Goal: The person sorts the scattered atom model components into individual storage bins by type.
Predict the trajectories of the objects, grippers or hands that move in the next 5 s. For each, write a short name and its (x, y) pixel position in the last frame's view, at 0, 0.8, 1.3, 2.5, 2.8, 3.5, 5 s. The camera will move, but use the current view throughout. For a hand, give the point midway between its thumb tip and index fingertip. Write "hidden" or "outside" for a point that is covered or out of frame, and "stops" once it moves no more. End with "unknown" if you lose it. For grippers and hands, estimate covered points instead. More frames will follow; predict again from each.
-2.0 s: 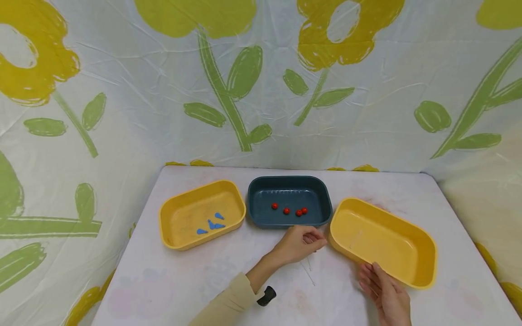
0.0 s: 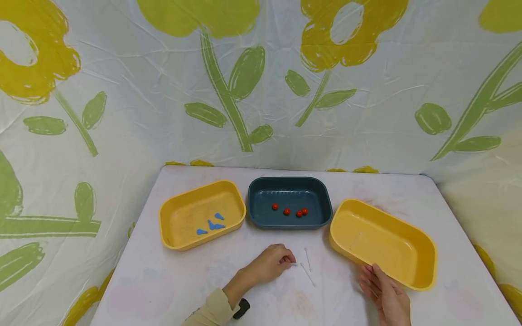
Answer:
thin white stick: (291, 264) (303, 253) (315, 245) (347, 228) (351, 225) hidden hidden
left hand: (301, 265) (316, 254) (328, 247) (359, 229) (363, 229) (376, 234) unknown

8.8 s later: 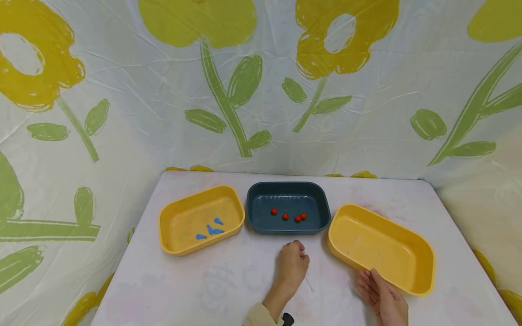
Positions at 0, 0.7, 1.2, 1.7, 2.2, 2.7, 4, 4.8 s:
pair of thin white sticks: (308, 276) (305, 263) (305, 257) (316, 251) (327, 244) (340, 237) (370, 239) hidden
left hand: (313, 254) (315, 251) (319, 246) (328, 244) (338, 237) (352, 229) (384, 234) (377, 244)

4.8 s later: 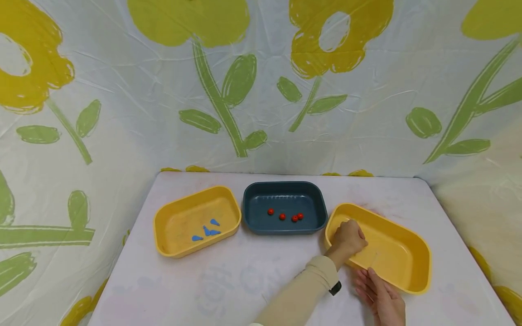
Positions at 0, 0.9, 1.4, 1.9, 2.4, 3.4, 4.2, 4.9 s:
left hand: (374, 243) (377, 240) (377, 239) (358, 238) (336, 235) (298, 245) (288, 268) (284, 299)

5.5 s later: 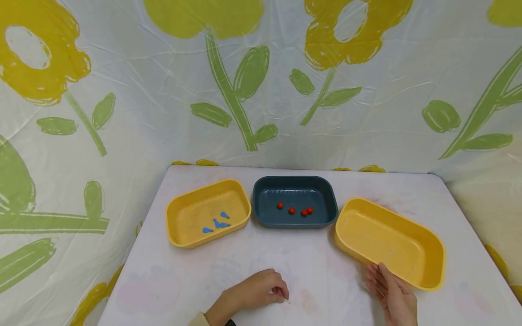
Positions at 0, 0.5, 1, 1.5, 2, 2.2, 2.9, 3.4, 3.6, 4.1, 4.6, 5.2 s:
thin white stick: (283, 298) (288, 287) (291, 283) (295, 274) (304, 262) (309, 255) (324, 242) (340, 236) (346, 233) (357, 231) (363, 230) (373, 229)
left hand: (293, 301) (298, 290) (300, 286) (306, 276) (315, 262) (320, 255) (335, 242) (351, 235) (356, 233) (369, 229) (374, 229) (385, 228)

